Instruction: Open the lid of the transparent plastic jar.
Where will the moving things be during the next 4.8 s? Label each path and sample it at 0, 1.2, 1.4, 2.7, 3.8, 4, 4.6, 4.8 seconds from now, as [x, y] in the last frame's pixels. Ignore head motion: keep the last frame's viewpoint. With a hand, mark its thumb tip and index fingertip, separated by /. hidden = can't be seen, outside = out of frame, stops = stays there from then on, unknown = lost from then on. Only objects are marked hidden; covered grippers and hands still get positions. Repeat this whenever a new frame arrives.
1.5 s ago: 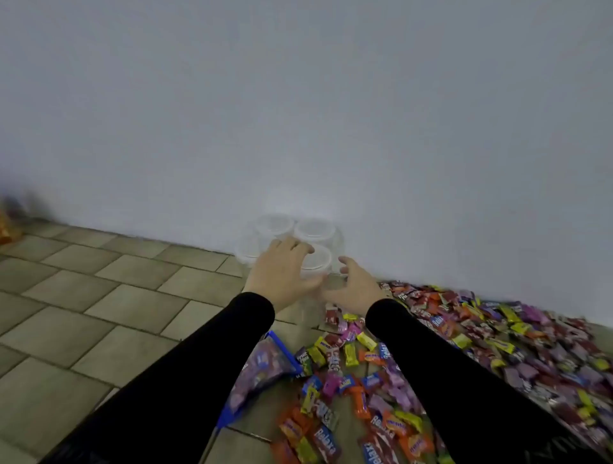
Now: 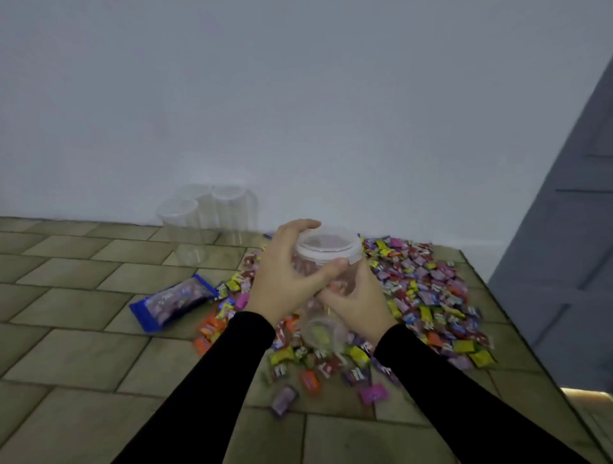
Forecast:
transparent plastic jar: [326, 292] [367, 358] [367, 354] [366, 382] [360, 374] [366, 379] [354, 343] [368, 362]
round clear lid with white rim: [328, 243] [369, 313] [367, 311] hidden [347, 301] [358, 301] stops
left hand: [342, 260]/[322, 224] [383, 295]/[365, 281] [383, 271]/[370, 292] [420, 323]/[390, 294] [385, 318]/[398, 285] [391, 323]/[408, 302] [374, 326]/[366, 294] [422, 312]/[385, 318]
right hand: [312, 286]/[329, 244] [359, 367]/[354, 319] [360, 363]/[355, 321] [362, 361]/[361, 328] [354, 352]/[363, 297] [365, 354]/[370, 306] [381, 329]/[364, 323] [359, 371]/[364, 337]

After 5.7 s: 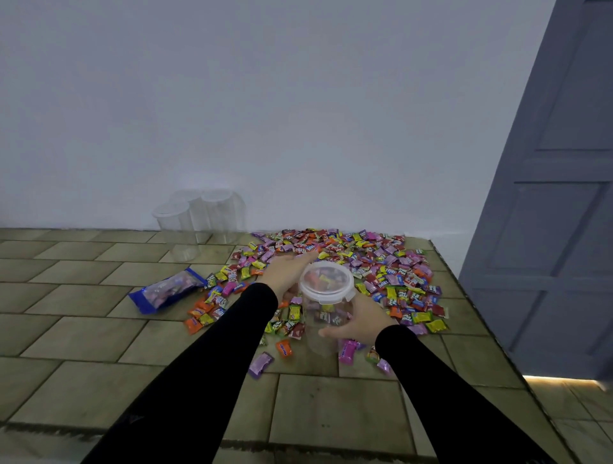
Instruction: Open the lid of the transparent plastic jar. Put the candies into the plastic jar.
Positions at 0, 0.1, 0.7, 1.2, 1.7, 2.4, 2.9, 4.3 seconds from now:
round clear lid with white rim: [326, 281] [326, 281] [295, 309] [303, 367] [296, 368] stops
left hand: [318, 252]/[310, 270] [318, 258]/[307, 274] [307, 285]/[306, 285] [288, 376]/[297, 377] [337, 361]/[328, 361] [418, 348]/[388, 324] [399, 333]/[384, 331] [390, 255]/[402, 230]
right hand: [318, 329]/[326, 290] [317, 330]/[327, 291] [323, 331]/[336, 308] [319, 333]/[334, 304] [360, 338]/[357, 293] [411, 324]/[413, 307] [402, 312]/[402, 298] [423, 249]/[416, 271]

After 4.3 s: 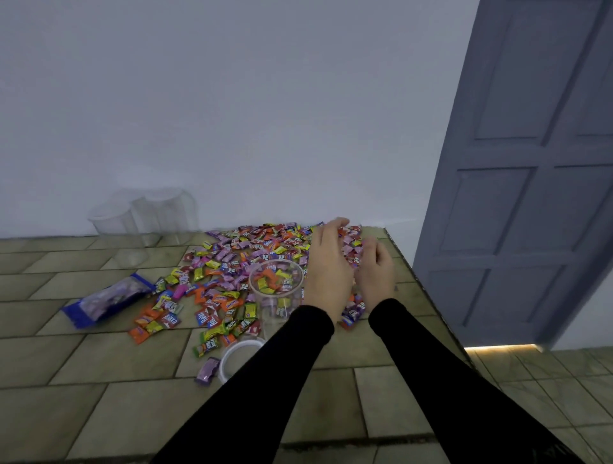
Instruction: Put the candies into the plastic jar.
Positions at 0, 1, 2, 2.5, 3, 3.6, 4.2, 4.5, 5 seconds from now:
handful of wrapped candies: hidden [255, 240] [252, 254] hidden hidden hidden hidden hidden hidden
handful of wrapped candies: [358, 256] [288, 240] [286, 244] [284, 249] [291, 244] [282, 257] hidden hidden hidden
left hand: [334, 244]/[344, 219] [261, 242]/[267, 227] [260, 245]/[267, 243] [238, 248]/[255, 238] [236, 259]/[279, 266] [239, 257]/[279, 263] [248, 244]/[256, 239] [328, 250]/[334, 244] [361, 308]/[347, 290]
right hand: [368, 236]/[361, 258] [296, 217]/[289, 242] [293, 218]/[287, 245] [288, 222]/[284, 246] [279, 232]/[274, 240] [258, 261]/[262, 257] [305, 240]/[299, 233] [347, 267]/[341, 263] [369, 290]/[370, 287]

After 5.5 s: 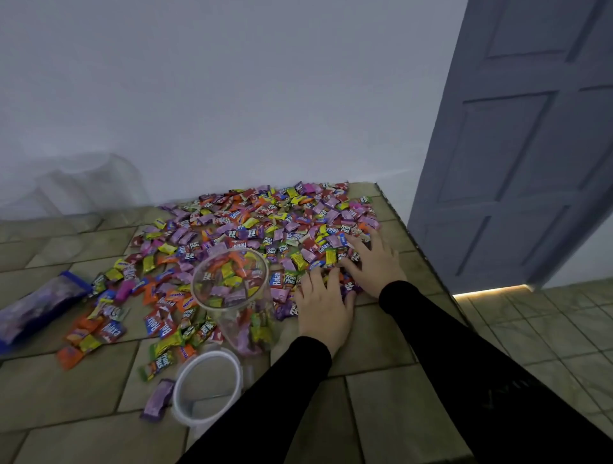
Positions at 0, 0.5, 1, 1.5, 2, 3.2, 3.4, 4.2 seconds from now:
handful of wrapped candies: hidden hidden hidden hidden [295, 212] [182, 245] [189, 251] hidden
handful of wrapped candies: hidden [346, 254] [352, 252] [365, 239] [343, 203] [256, 218] [258, 220] [251, 224]
left hand: [351, 297]/[335, 289] [335, 291]/[332, 267] [314, 294]/[327, 282] [319, 282]/[335, 247] [283, 211]/[293, 181] [200, 238]/[200, 232] [210, 246]/[210, 243] [168, 255]/[232, 250]
right hand: [342, 255]/[348, 235] [337, 253]/[341, 244] [344, 249]/[342, 242] [355, 233]/[354, 226] [330, 194]/[330, 184] [240, 201]/[238, 200] [241, 202]/[240, 200] [233, 210]/[233, 206]

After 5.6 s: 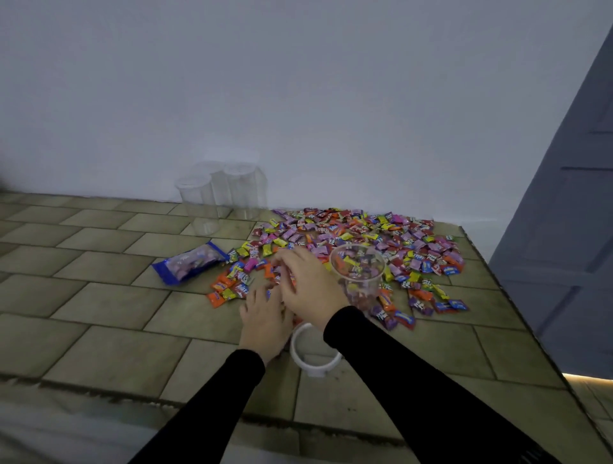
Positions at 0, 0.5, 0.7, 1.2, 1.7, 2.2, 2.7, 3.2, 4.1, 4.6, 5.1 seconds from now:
handful of wrapped candies: hidden hidden hidden hidden hidden [255, 256] [252, 231] [280, 213] [330, 233] [331, 239] hidden
handful of wrapped candies: hidden hidden hidden hidden hidden [279, 259] [275, 230] [322, 188] [394, 213] stops
left hand: [289, 301]/[280, 284] [268, 295]/[247, 276] [261, 288]/[240, 271] [266, 270]/[258, 256] [269, 257]/[264, 262] [268, 252]/[259, 257] [265, 227]/[262, 227] [297, 199]/[290, 212] [344, 215]/[344, 236] [346, 217]/[350, 236] [330, 230]/[343, 231]
right hand: [282, 267]/[272, 262] [279, 295]/[285, 275] [268, 289]/[279, 270] [272, 269]/[275, 254] [274, 259]/[284, 262] [278, 247]/[289, 255] [275, 209]/[281, 221] [331, 160]/[323, 175] [418, 197]/[395, 207] stops

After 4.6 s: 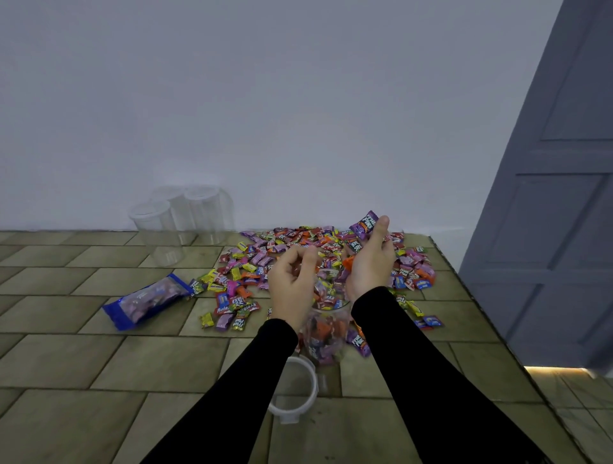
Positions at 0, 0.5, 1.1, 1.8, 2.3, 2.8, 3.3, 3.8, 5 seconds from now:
handful of wrapped candies: [362, 234] [360, 235] [345, 237] [339, 246] [333, 249] [338, 262] hidden hidden hidden
left hand: [311, 244]/[318, 263] [296, 258]/[311, 256] [286, 259]/[329, 274] [291, 258]/[329, 275] [293, 258]/[329, 273] [290, 258]/[327, 273] [296, 257]/[330, 272] [364, 227]/[374, 229] [422, 301]/[415, 288]
right hand: [384, 218]/[362, 228] [381, 218]/[361, 227] [359, 215]/[344, 224] [338, 222]/[332, 230] [335, 226]/[323, 234] [326, 245]/[319, 234] [316, 226]/[300, 219] [395, 248]/[379, 250] [411, 261]/[416, 252]

